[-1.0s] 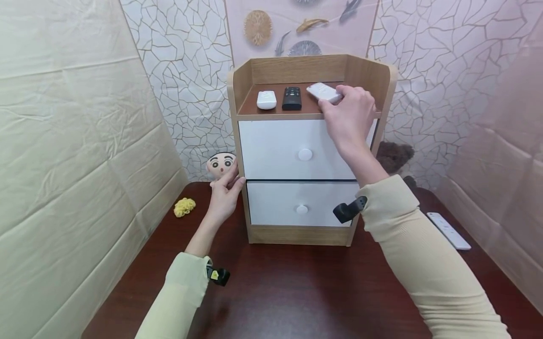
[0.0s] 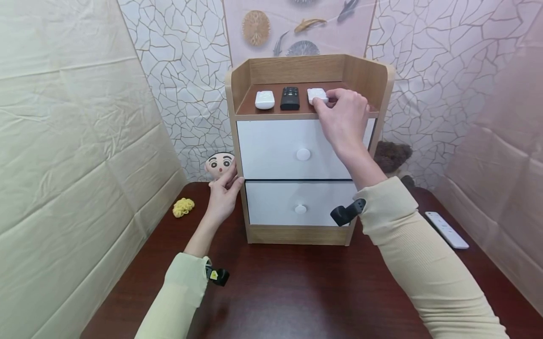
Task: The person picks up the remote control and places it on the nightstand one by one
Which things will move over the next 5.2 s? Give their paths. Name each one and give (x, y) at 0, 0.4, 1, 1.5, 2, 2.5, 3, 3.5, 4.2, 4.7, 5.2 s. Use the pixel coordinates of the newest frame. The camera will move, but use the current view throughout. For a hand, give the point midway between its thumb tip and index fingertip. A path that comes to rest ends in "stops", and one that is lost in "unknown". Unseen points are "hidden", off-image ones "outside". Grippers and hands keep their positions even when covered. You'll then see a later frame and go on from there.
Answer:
right hand: (325, 95) (330, 94) (413, 119) (481, 195) (479, 220) (469, 233) (469, 240) stops

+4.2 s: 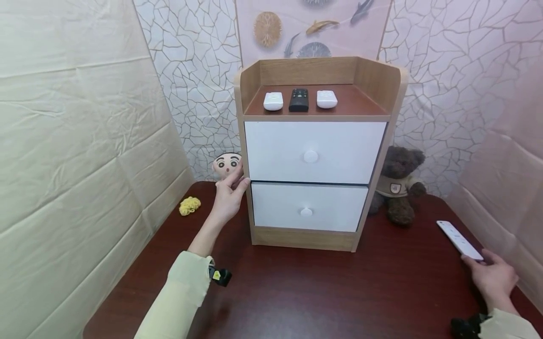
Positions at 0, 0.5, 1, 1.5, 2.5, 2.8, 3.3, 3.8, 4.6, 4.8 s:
white remote control: (460, 240) (459, 240) (461, 242) (462, 245) (464, 203) (462, 183) (457, 162) (419, 144) (376, 99) (369, 93)
right hand: (478, 252) (476, 252) (480, 253) (483, 251) (484, 223) (485, 205) (485, 188) (452, 170) (399, 117) (390, 108)

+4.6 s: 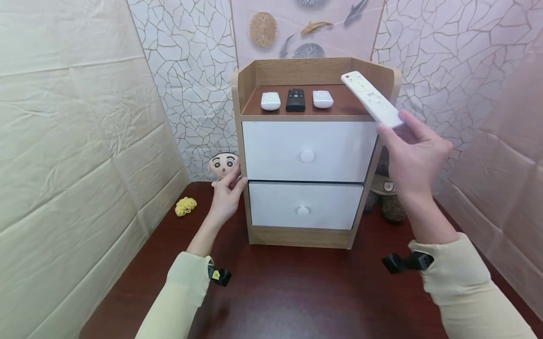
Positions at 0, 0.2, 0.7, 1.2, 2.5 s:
white remote control: (372, 100) (366, 94) (352, 88) (353, 98) hidden
right hand: (393, 117) (384, 108) (363, 97) (362, 95) unknown

